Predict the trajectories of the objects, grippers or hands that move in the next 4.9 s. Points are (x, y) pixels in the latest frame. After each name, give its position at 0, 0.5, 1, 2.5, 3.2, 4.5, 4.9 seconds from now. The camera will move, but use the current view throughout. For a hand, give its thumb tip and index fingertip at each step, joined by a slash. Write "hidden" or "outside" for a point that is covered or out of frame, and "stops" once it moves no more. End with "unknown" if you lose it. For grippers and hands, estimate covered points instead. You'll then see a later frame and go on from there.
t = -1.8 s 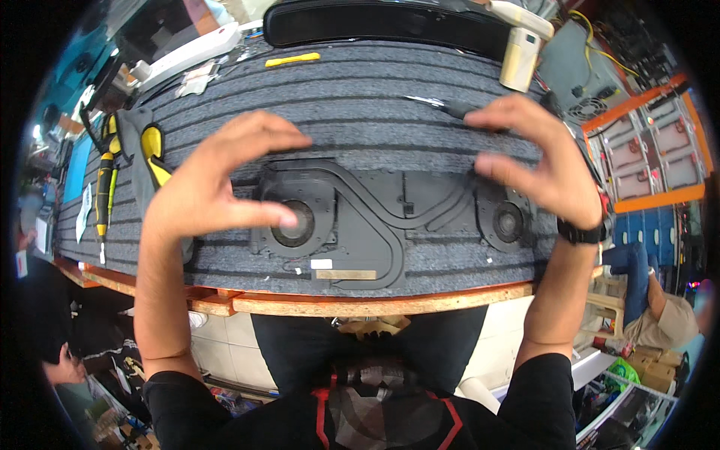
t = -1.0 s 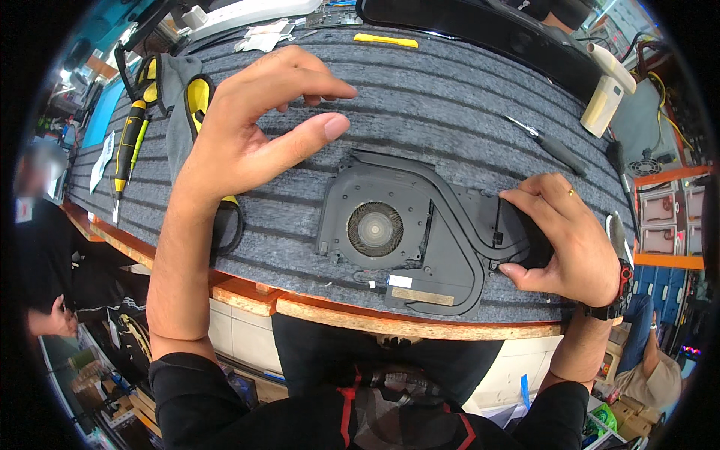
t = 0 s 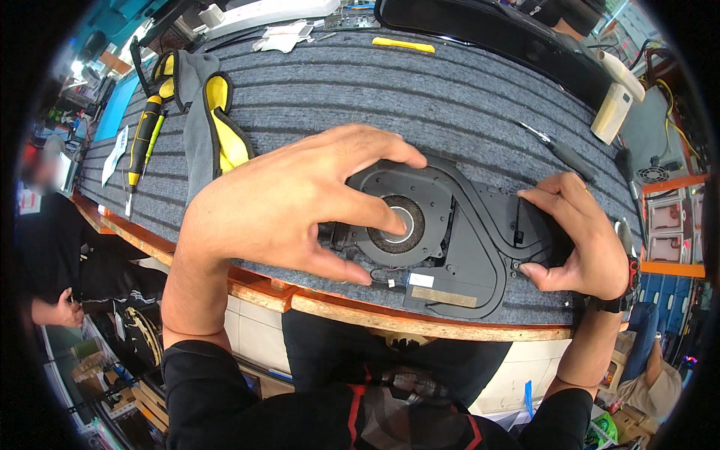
black laptop heatsink with heat pipes and blue pads: (493, 231) (490, 230) (491, 234) (490, 238) (481, 240) stops
dark gray precision screwdriver: (562, 152) (562, 152) (562, 152) (562, 152) (478, 134) (380, 129) (401, 174)
left hand: (350, 275)/(396, 230) (346, 260)/(397, 229) (331, 223)/(389, 220) (332, 210)/(385, 209) (388, 165)/(413, 111) (368, 189)/(365, 142) (377, 189)/(384, 158)
right hand: (532, 268)/(533, 197) (532, 266)/(532, 198) (532, 271)/(533, 198) (530, 275)/(531, 202) (534, 144)/(506, 101) (386, 126)/(362, 92) (333, 126)/(325, 95)

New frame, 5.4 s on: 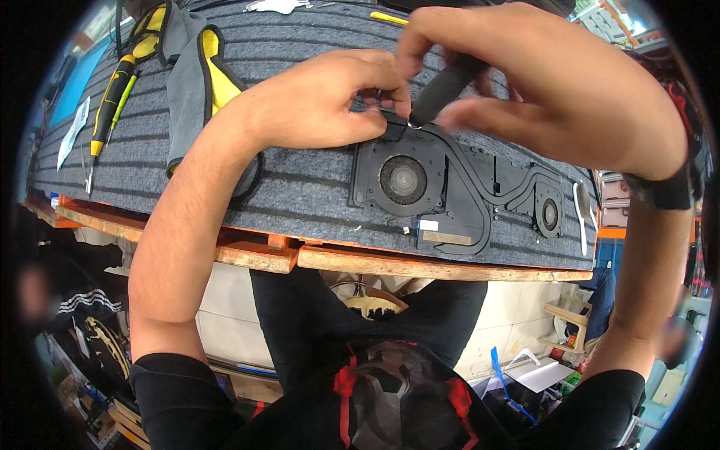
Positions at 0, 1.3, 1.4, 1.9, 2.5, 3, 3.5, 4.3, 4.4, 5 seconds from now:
dark gray precision screwdriver: (439, 92) (592, 182) (590, 183) (589, 183) (596, 186) (593, 187) (591, 184) (592, 179) (594, 179) (558, 112)
left hand: (374, 118)/(395, 102) (352, 80)/(356, 72) (348, 76)/(350, 69) (347, 70)/(346, 66) (351, 69)/(348, 65) (347, 72)/(349, 66) (353, 69)/(349, 67) (363, 73)/(355, 68) (365, 74)/(356, 71) (411, 103)/(414, 91)
right hand: (474, 109)/(449, 81) (601, 180)/(606, 175) (600, 181)/(605, 176) (598, 175)/(608, 180) (601, 185)/(601, 171) (597, 177)/(600, 162) (601, 180)/(601, 164) (600, 182)/(598, 164) (602, 183)/(599, 164) (579, 138)/(577, 106)

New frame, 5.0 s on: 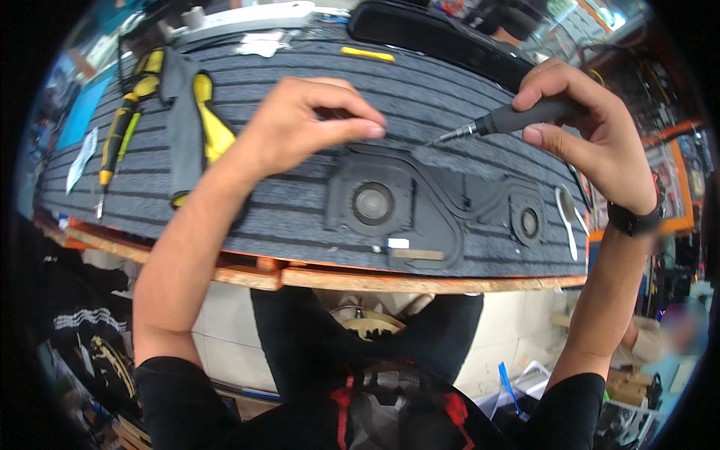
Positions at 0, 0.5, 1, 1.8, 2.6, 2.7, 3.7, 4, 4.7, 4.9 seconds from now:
black laptop heatsink with heat pipes and blue pads: (448, 205) (448, 205) (448, 205) (448, 205) (448, 205) (448, 205) (586, 112) (597, 109) (610, 161) (622, 163)
smaller black laptop fan: (529, 223) (529, 223) (529, 223) (529, 223) (529, 223) (529, 223) (529, 223) (523, 212) (455, 164) (524, 216)
dark gray precision screwdriver: (506, 119) (475, 94) (524, 121) (490, 132) stops
left hand: (370, 134)/(374, 122) (356, 121)/(358, 114) (307, 44)/(304, 39) (360, 154)/(372, 120) (352, 115)/(356, 96) (352, 112)/(355, 94) (469, 213)/(465, 159) (519, 242)/(517, 186) (453, 204)/(449, 134) (517, 236)/(514, 187)
right hand: (531, 141)/(524, 109) (501, 106)/(496, 77) (533, 132)/(536, 117) (491, 200)/(489, 147) unknown

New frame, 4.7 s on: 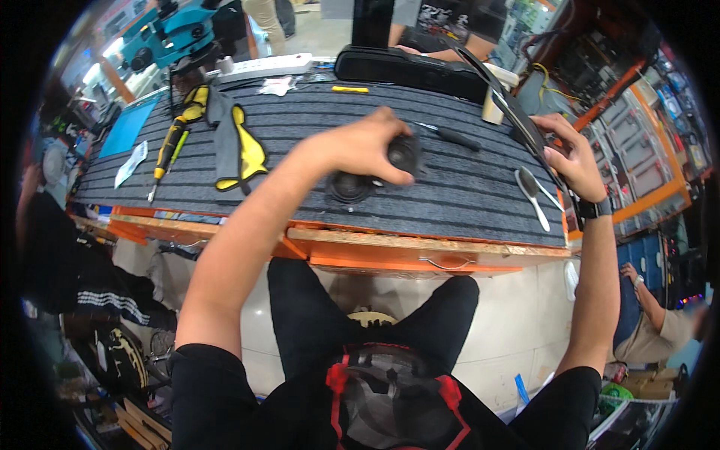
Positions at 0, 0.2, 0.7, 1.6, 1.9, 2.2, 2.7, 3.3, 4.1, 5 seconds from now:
black laptop heatsink with heat pipes and blue pads: (518, 118) (525, 114) (548, 124) (591, 165) (561, 201) (539, 224) (512, 244) (504, 241) (511, 247) (522, 244)
larger black laptop fan: (349, 187) (349, 187) (346, 182) (515, 164) (496, 141) (509, 156) stops
smaller black laptop fan: (403, 154) (481, 195) (493, 199) stops
gray and yellow cloth: (237, 148) (237, 148) (237, 148) (237, 148) (237, 148) (237, 148) (230, 144) (216, 144) (233, 143) (211, 143)
left hand: (406, 183)/(404, 137) (479, 213)/(473, 175) (340, 219)/(348, 152) (499, 182)/(495, 149) (478, 150)/(478, 122) (470, 140)/(467, 103) (251, 167)/(233, 140) (228, 161)/(215, 150) (243, 161)/(227, 152) (215, 159)/(197, 151)
right hand: (541, 154)/(531, 124) (544, 147)/(532, 117) (560, 153)/(517, 137) (587, 196)/(559, 177) (568, 244)/(546, 214) (552, 276)/(537, 239) (530, 294)/(511, 257) (513, 296)/(505, 256) (525, 296)/(507, 260) (532, 285)/(512, 254)

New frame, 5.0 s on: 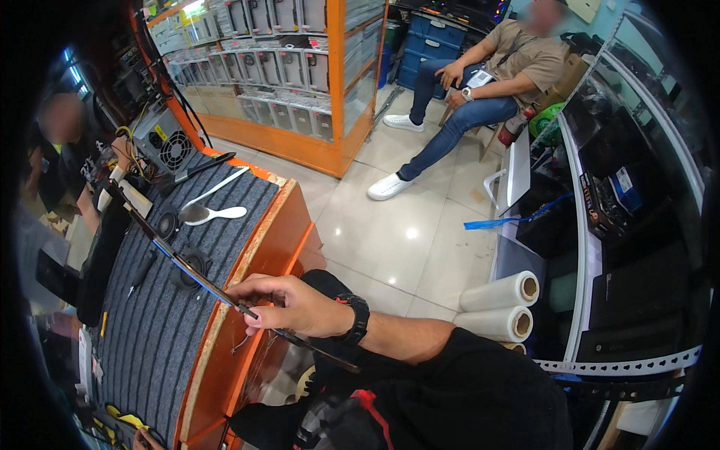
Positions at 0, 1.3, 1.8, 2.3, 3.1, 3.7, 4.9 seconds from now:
black laptop heatsink with heat pipes and blue pads: (214, 290) (221, 285) (219, 283) (207, 287) (171, 369) (167, 386) hidden
gray and yellow cloth: (129, 425) hidden hidden hidden outside stops
right hand: (244, 314)/(226, 299) (249, 309)/(231, 290) (247, 307)/(229, 288) (233, 316)/(215, 297) (216, 389)/(189, 345) (214, 406)/(183, 355) (203, 356)/(181, 325)

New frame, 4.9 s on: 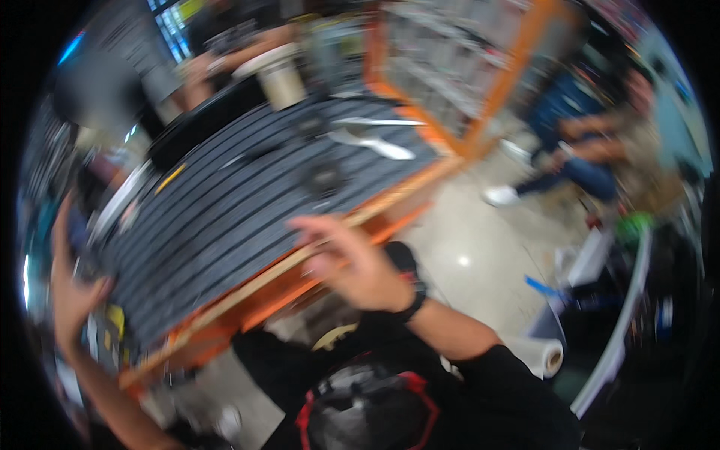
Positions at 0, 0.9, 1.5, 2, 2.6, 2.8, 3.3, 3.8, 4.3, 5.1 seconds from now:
smaller black laptop fan: (322, 178) (322, 178) (322, 178) (322, 178) (322, 178) (322, 178) (322, 178) (322, 178) (326, 176) (230, 283)
left hand: (104, 281)/(64, 203) (169, 292)/(153, 226) (160, 300)/(147, 228) (168, 263)/(142, 198) (233, 264)/(231, 272) (231, 263)/(230, 270) (239, 262)/(237, 267) (230, 249)/(231, 260) (228, 249)/(235, 257) (178, 274)/(258, 226)
right hand: (307, 265)/(294, 223) (258, 240)/(254, 206) (231, 257)/(231, 218) (235, 245)/(235, 213) (333, 183)/(344, 144) (331, 179)/(344, 137) (322, 204)/(341, 155) (308, 201)/(335, 158) (306, 197)/(333, 164) (277, 289)/(270, 257)

